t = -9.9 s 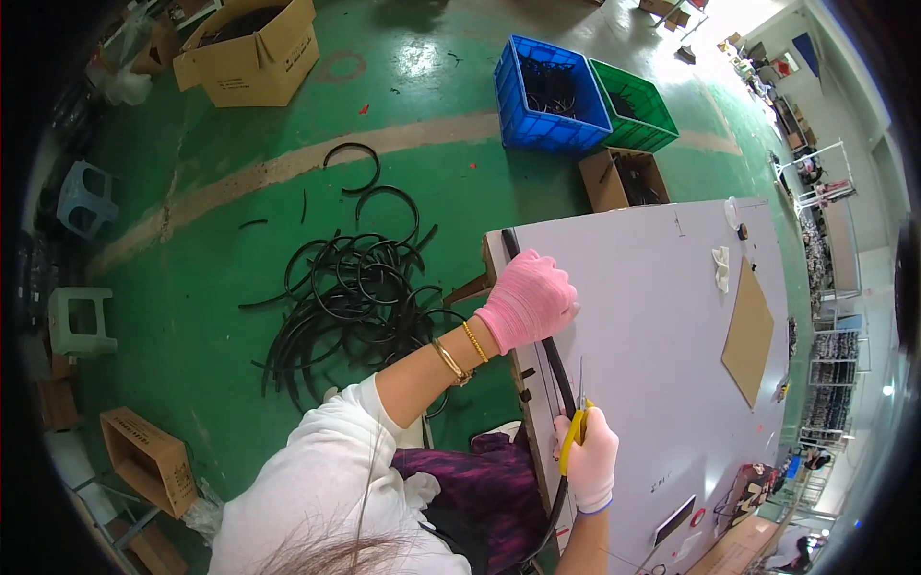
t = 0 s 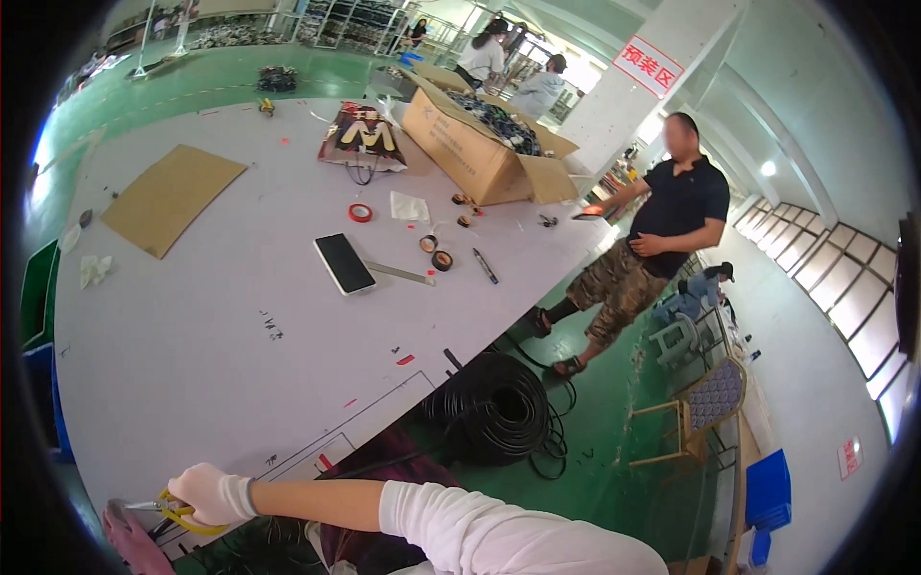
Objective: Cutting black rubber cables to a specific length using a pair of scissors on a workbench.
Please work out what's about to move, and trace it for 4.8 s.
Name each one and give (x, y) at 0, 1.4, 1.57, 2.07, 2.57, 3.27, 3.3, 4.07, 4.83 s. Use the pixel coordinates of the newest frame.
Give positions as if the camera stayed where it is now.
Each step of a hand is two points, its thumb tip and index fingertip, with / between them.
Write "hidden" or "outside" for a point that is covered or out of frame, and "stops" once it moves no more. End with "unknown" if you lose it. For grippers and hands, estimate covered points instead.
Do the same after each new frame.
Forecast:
yellow-handled scissors: (170, 507) (203, 473) (204, 472) (205, 469) (205, 470) (204, 471) (205, 471) (309, 418) (346, 407)
black rubber cable: (367, 469) (179, 499) (179, 498) (178, 496) (175, 503) (179, 498) (179, 498) (220, 495) (257, 487)
left hand: (120, 512)/(104, 502) (140, 478)/(154, 502) (139, 477)/(154, 502) (136, 477)/(151, 500) (133, 477)/(150, 501) (133, 478)/(149, 503) (133, 478)/(149, 503) (126, 497)/(99, 490) unknown
right hand: (193, 515)/(192, 500) (207, 486)/(211, 481) stops

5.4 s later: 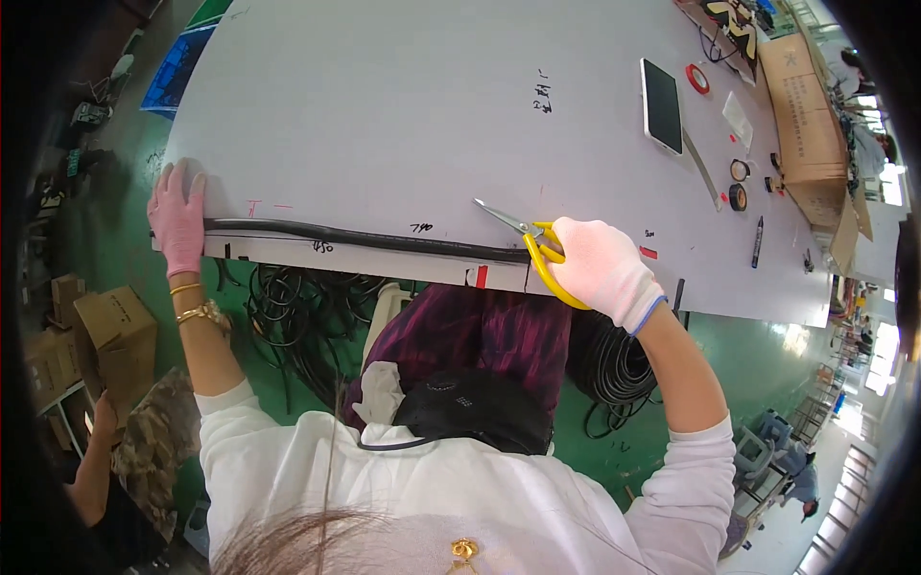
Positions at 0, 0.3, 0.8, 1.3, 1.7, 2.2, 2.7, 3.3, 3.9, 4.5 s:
yellow-handled scissors: (535, 240) (534, 236) (530, 233) (573, 408) (546, 399) (556, 403) (555, 421) (595, 391) (567, 347) (488, 281)
black rubber cable: (368, 240) (356, 228) (357, 225) (380, 267) (545, 341) (557, 349) (625, 384) (561, 368) (251, 299) (298, 244)
left hand: (201, 180)/(186, 158) (491, 264)/(497, 238) (515, 261)/(511, 239) (516, 312)/(508, 299) (552, 357)/(546, 347) (557, 363)/(550, 354) (560, 397)/(602, 385) (480, 395)/(531, 346) (292, 293)/(337, 360) (206, 182)/(216, 177)
right hand: (543, 255)/(568, 247) (547, 251)/(567, 246) (541, 252)/(559, 245) (557, 416)/(540, 407) (522, 419)/(513, 394) (543, 415)/(525, 413) (544, 426)/(528, 434) (578, 391)/(596, 391) (524, 368)/(542, 329) (467, 298)/(488, 279)

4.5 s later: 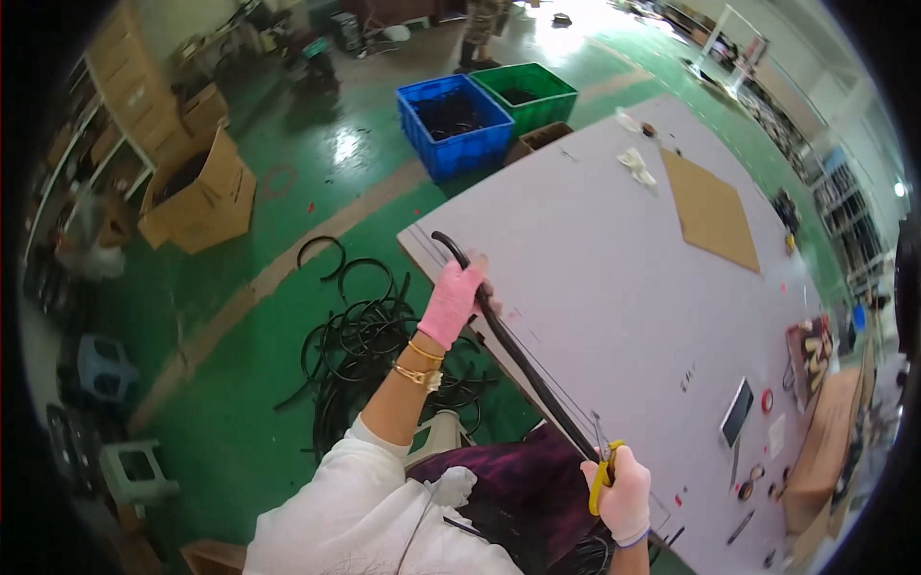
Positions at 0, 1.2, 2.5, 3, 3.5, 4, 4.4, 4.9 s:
yellow-handled scissors: (604, 464) (631, 432) (656, 474) (632, 462) (630, 460) (625, 448) stops
black rubber cable: (521, 362) (519, 333) (539, 380) (548, 396) (544, 391) (548, 378) (558, 382) (553, 394)
left hand: (492, 258)/(493, 259) (493, 268)/(473, 277) (453, 244)/(463, 209) (449, 230)/(461, 201) (447, 226)/(459, 199) (594, 464)/(613, 447) (604, 459)/(614, 445) (606, 462)/(611, 445)
right hand: (585, 467)/(605, 463) (609, 435)/(611, 427) (634, 479)/(634, 480) (621, 473)/(636, 475) (622, 471)/(641, 473) (625, 464)/(635, 467) stops

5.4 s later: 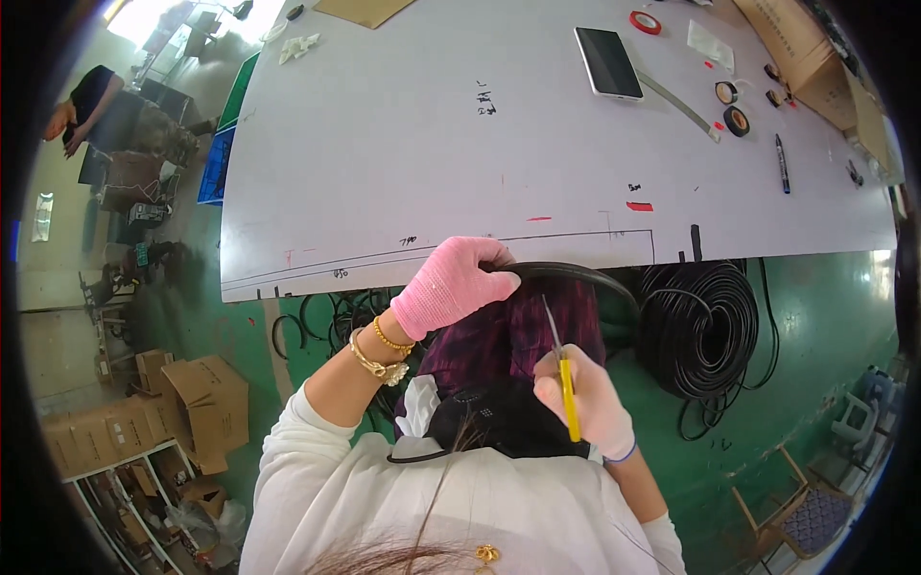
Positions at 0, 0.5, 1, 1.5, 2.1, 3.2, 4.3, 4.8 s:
yellow-handled scissors: (564, 368) (547, 355) (551, 365) (637, 398) (438, 386) (434, 230) (376, 217) (376, 214)
black rubber cable: (532, 269) (556, 293) (583, 301) (587, 330) (393, 305) (339, 246) (312, 240) (315, 237)
left hand: (508, 282)/(506, 274) (529, 307)/(527, 302) (528, 317)/(558, 294) (521, 341)/(566, 331) (480, 379)/(463, 322) (297, 229)/(292, 244) (267, 238)/(273, 247) (268, 237)/(272, 244)
right hand: (532, 381)/(543, 374) (512, 379)/(522, 360) (524, 369)/(531, 382) (581, 391)/(607, 379) (410, 398)/(423, 375) (432, 245)/(432, 227) (375, 232)/(378, 223) (375, 229)/(377, 223)

